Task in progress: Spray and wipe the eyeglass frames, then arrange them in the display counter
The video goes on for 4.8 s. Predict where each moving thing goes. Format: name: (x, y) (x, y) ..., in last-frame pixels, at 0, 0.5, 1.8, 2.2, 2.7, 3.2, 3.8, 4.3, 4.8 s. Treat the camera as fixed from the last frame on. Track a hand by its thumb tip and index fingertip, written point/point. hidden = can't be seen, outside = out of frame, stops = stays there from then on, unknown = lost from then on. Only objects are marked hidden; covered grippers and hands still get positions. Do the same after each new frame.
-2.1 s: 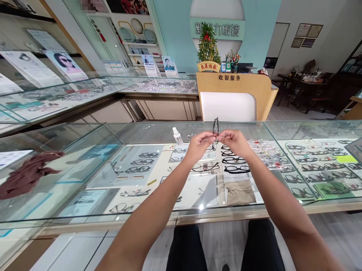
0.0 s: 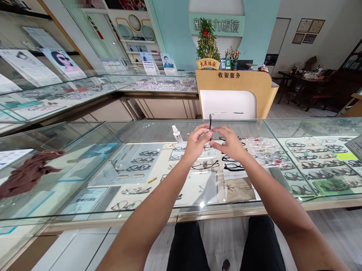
black half-rim eyeglasses: (211, 130) (219, 129) (216, 131) (207, 137) (220, 127) (225, 126) (227, 124) (234, 117) (234, 117)
small white spray bottle: (177, 135) (177, 135) (193, 135) (198, 136) (205, 140) (172, 128) (168, 132) stops
left hand: (212, 132)/(211, 134) (203, 126)/(201, 127) (183, 115)/(195, 141) (195, 122)/(198, 142) (210, 130)/(203, 145) (178, 130)/(173, 129) (174, 131)/(159, 126) (239, 185)/(238, 184) (240, 187)/(237, 184)
right hand: (211, 141)/(210, 133) (213, 136)/(211, 133) (214, 131)/(210, 141) (209, 138)/(206, 148) (217, 126)/(212, 135) (223, 122)/(217, 129) (225, 121)/(220, 127) (233, 114)/(225, 121) (233, 114)/(225, 120)

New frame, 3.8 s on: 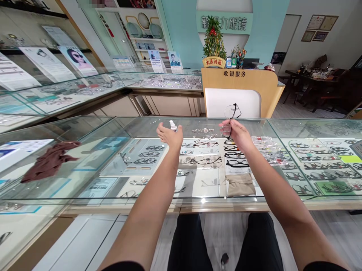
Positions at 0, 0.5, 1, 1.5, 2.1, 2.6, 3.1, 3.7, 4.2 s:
black half-rim eyeglasses: (231, 121) (238, 115) (238, 115) (238, 115) (238, 115) (240, 114) (231, 119) (229, 120) (228, 120)
beige cleaning cloth: (240, 184) (243, 185) (243, 186) (241, 181) (240, 182) (211, 148) (216, 133) (219, 138) (218, 139)
left hand: (179, 127)/(165, 122) (240, 181)/(239, 180) (241, 184)/(238, 180) (242, 168)/(240, 168) (238, 188)/(225, 176) (207, 128)/(209, 128) (216, 125)/(215, 127) (225, 134)/(214, 128) (223, 131)/(221, 135)
right hand: (229, 118)/(223, 124) (237, 112)/(229, 119) (237, 112)/(229, 118) (236, 113)/(229, 118) (236, 113)/(229, 118) (239, 111)/(233, 116) (229, 118)/(222, 124) (225, 121)/(217, 127) (224, 121)/(217, 126)

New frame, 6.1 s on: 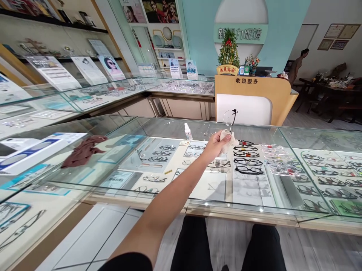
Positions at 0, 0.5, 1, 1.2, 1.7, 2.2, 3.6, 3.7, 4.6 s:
black half-rim eyeglasses: (230, 126) (229, 127) (230, 127) (234, 132) (236, 134) (237, 136) (228, 138) (233, 136) (253, 129)
beige cleaning cloth: (227, 141) (225, 143) (223, 139) (226, 142) (230, 148) (224, 140) (223, 138) (221, 136) (246, 188)
left hand: (233, 134)/(228, 139) (233, 135)/(227, 138) (232, 134)/(227, 140) (233, 135)/(230, 142) (237, 140)/(233, 142) (217, 126)/(221, 138) (217, 124)/(219, 137) (212, 120)/(216, 129) (251, 172)/(253, 170)

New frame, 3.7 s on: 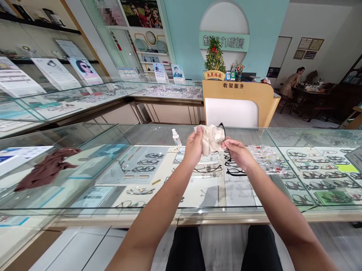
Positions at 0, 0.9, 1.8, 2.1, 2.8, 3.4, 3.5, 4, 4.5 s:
black half-rim eyeglasses: (223, 139) (241, 130) (241, 117) (236, 99) (226, 84) (228, 84) (228, 84) (225, 85) (222, 85)
beige cleaning cloth: (210, 139) (238, 189) stops
left hand: (201, 124)/(206, 132) (242, 172)/(244, 170) (236, 123)/(223, 97) (225, 112)/(207, 77) (215, 100)/(195, 65) (211, 94)/(198, 76) (211, 94)/(200, 77) (212, 97)/(193, 76) (213, 95)/(192, 76)
right hand: (223, 141)/(222, 149) (242, 129)/(241, 137) (239, 114)/(245, 129) (244, 110)/(252, 85) (245, 98)/(255, 72) (247, 95)/(252, 73) (247, 95)/(252, 72) (248, 96)/(248, 77) (245, 96)/(245, 81)

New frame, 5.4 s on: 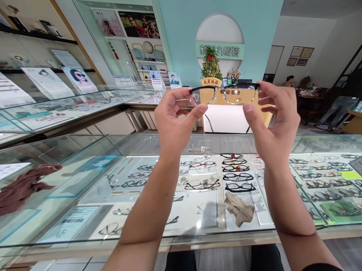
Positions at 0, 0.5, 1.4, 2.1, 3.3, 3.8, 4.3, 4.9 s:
black half-rim eyeglasses: (223, 94) (216, 96) (206, 90) (218, 97) (222, 100) (221, 99) (218, 99) (230, 116)
left hand: (207, 106)/(191, 92) (209, 109)/(181, 87) (201, 105)/(171, 80) (214, 111)/(177, 84) (215, 117)/(181, 83) (214, 110)/(181, 80) (213, 107)/(178, 79) (205, 95)/(212, 104)
right hand: (247, 106)/(252, 81) (245, 108)/(238, 90) (235, 112)/(236, 70) (260, 97)/(249, 89) (264, 92)/(257, 93) (260, 97)/(251, 97) (254, 98)/(247, 103) (218, 123)/(216, 105)

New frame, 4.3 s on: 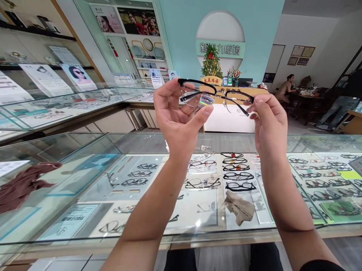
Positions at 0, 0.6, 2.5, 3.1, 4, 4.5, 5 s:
black half-rim eyeglasses: (220, 98) (231, 115) hidden hidden hidden hidden hidden
thin metal-frame eyeglasses: (204, 148) (204, 148) (204, 148) (206, 153) (212, 147) (219, 150) (219, 150)
left hand: (215, 105)/(180, 77) (207, 94)/(213, 103) unknown
right hand: (256, 97)/(249, 102) (219, 122)/(218, 103) (205, 167)/(208, 170) (236, 147)/(237, 152) (222, 152)/(221, 154) (219, 153)/(221, 156) (239, 142)/(236, 142)

